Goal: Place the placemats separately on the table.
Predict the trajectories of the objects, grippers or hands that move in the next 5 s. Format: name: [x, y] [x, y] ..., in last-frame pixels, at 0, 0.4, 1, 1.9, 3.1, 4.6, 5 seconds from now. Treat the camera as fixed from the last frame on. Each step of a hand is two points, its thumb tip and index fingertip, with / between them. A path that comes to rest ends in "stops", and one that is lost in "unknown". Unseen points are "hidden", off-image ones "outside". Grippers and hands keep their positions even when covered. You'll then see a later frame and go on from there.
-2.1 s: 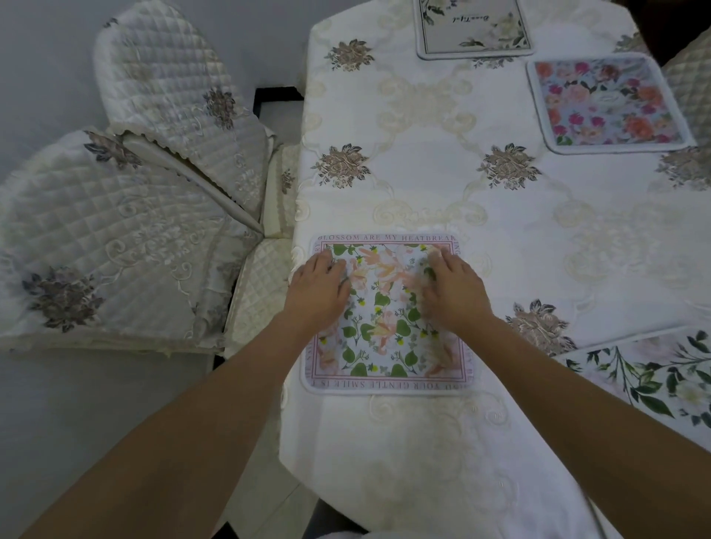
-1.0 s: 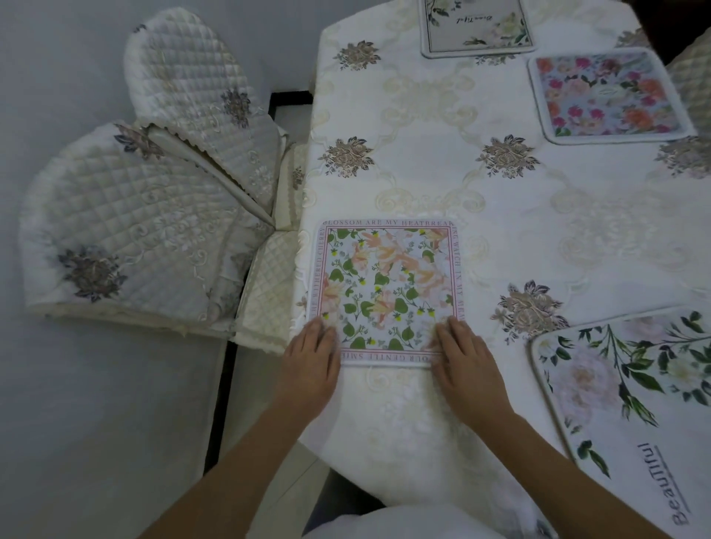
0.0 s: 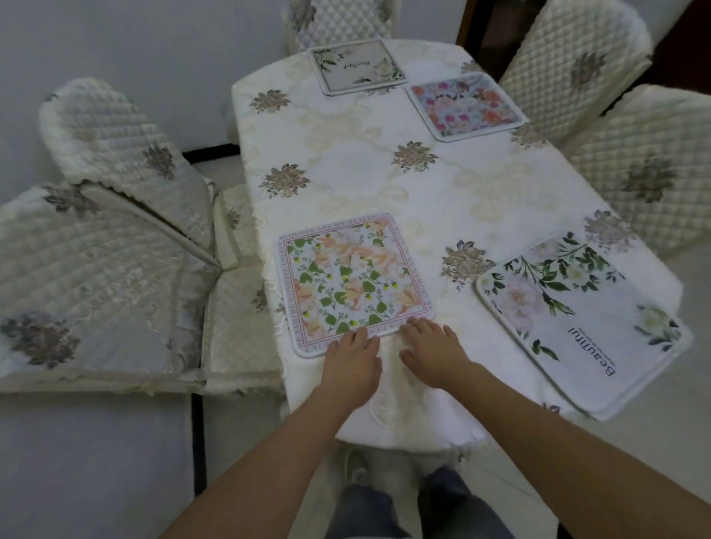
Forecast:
left hand: [378, 358]/[372, 340] [402, 337]/[401, 312] outside/[695, 328] [677, 330]/[632, 306] [591, 352]/[558, 340] [583, 352]/[555, 339] [578, 353]/[551, 348]
right hand: [401, 346]/[403, 320] [445, 338]/[454, 305] outside outside [650, 316]/[627, 282] [659, 294]/[634, 272] [661, 301]/[635, 272]

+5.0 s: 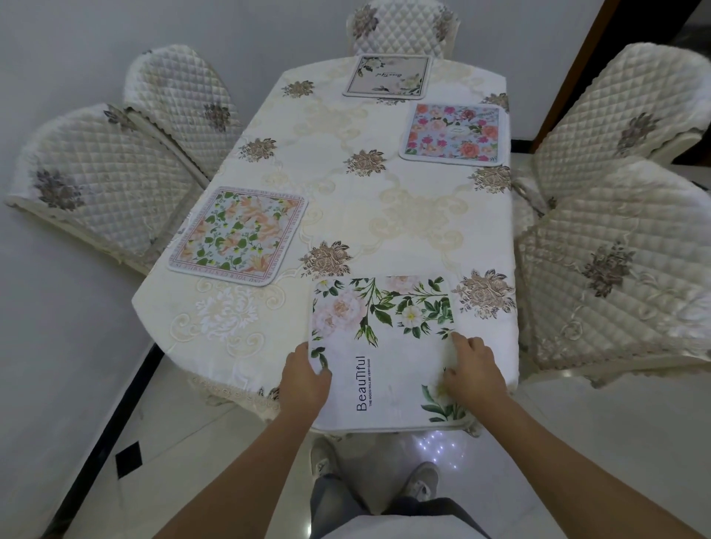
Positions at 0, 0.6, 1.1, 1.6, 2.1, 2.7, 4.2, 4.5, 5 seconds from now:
white placemat with pale roses and 'Beautiful' lettering: [387, 349] [371, 344] [323, 354] [271, 366] [266, 365] [347, 311] [438, 250] stops
left hand: [326, 361]/[315, 348] [307, 355]/[300, 355] [255, 357]/[247, 357] [207, 367]/[198, 368] [193, 368]/[189, 361] [263, 309]/[258, 303] [378, 248]/[374, 232] [376, 253]/[371, 238] [376, 253]/[371, 239]
right hand: [454, 368]/[455, 331] [438, 352]/[444, 311] [379, 374]/[396, 332] [319, 381]/[333, 348] [331, 373]/[334, 346] [434, 330]/[432, 295] [499, 261]/[494, 248] stops

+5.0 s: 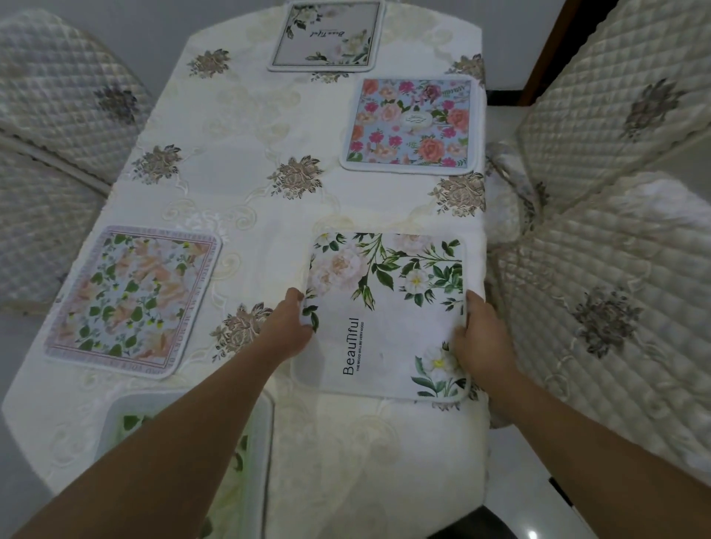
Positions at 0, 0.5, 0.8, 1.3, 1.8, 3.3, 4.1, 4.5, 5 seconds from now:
white placemat with pale roses and 'Beautiful' lettering: [384, 311] [399, 320] [393, 314] [393, 316] stops
left hand: [307, 324]/[301, 303] [322, 328]/[316, 301] [313, 319]/[309, 292] [318, 301]/[309, 292] [389, 266]/[393, 240] [343, 352]/[351, 329] [363, 412]/[371, 388] [368, 419]/[376, 398] [332, 406]/[340, 389]
right hand: [464, 330]/[459, 302] [479, 336]/[476, 293] [472, 328]/[480, 288] [462, 313]/[471, 278] [399, 267]/[404, 239] [438, 361]/[447, 331] [413, 423]/[404, 388] [412, 432]/[399, 392] [455, 435]/[447, 399]

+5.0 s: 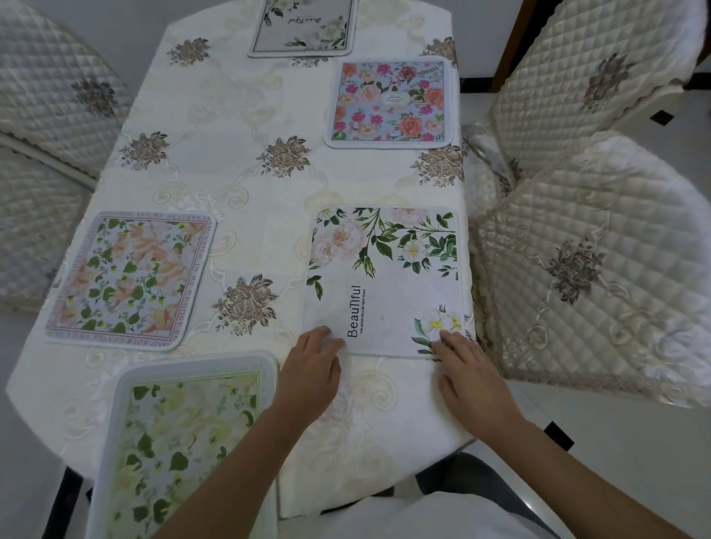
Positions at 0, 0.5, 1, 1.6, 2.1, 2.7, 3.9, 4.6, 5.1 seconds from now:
green and yellow floral placemat: [187, 448] [187, 448] [187, 448] [187, 448] [187, 448] [187, 448] [187, 448] [219, 448] [212, 438]
left hand: [333, 357]/[339, 344] [334, 282]/[333, 267] [344, 230]/[340, 221] [381, 226]/[383, 208] [333, 244]/[330, 230] [339, 330]/[330, 316] [270, 397]/[257, 378] [127, 442]/[100, 440] [96, 448]/[86, 455]
right hand: [445, 374]/[436, 345] [436, 296]/[438, 271] [431, 231]/[436, 213] [396, 228]/[393, 206] [447, 245]/[455, 223] [456, 343]/[458, 312] [359, 385]/[351, 352] [249, 437]/[266, 391] [257, 431]/[263, 426]

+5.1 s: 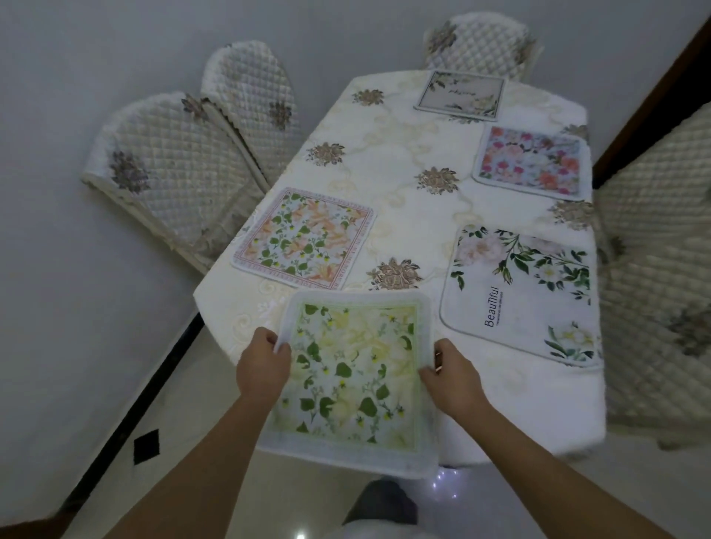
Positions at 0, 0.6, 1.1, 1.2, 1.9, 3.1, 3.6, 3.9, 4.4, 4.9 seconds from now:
green and yellow floral placemat: [353, 376] [599, 425] outside outside outside outside outside outside outside outside
left hand: [283, 343]/[275, 346] [510, 368]/[506, 354] outside outside outside outside outside outside outside outside
right hand: [424, 365]/[431, 362] outside outside outside outside outside outside outside outside outside

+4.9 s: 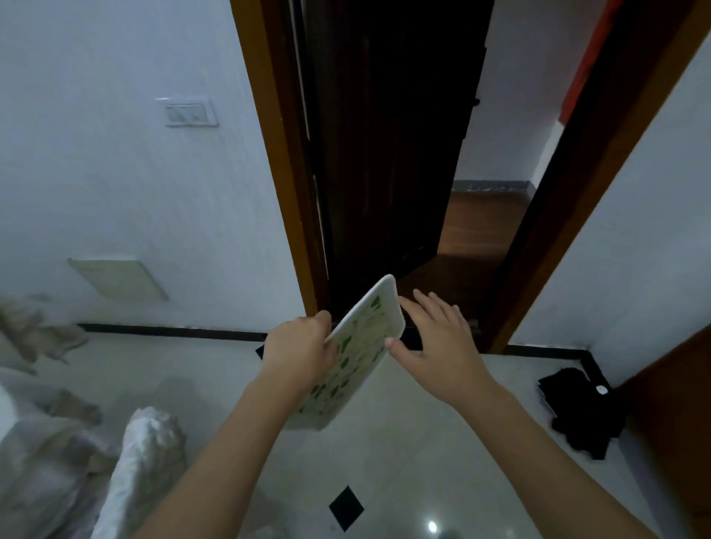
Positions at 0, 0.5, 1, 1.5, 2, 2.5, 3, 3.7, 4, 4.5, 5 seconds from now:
green and yellow floral placemat: [350, 353] [295, 290] [182, 284] [95, 246] [30, 223] outside outside outside outside outside outside
left hand: [334, 332]/[324, 335] [283, 268]/[276, 270] [160, 256]/[155, 264] [66, 238]/[60, 242] [2, 209]/outside outside outside outside outside outside outside
right hand: [387, 333]/[398, 291] [316, 245]/[315, 222] [191, 232]/[185, 213] [111, 201]/[112, 189] [45, 180]/[42, 176] outside outside outside outside outside outside

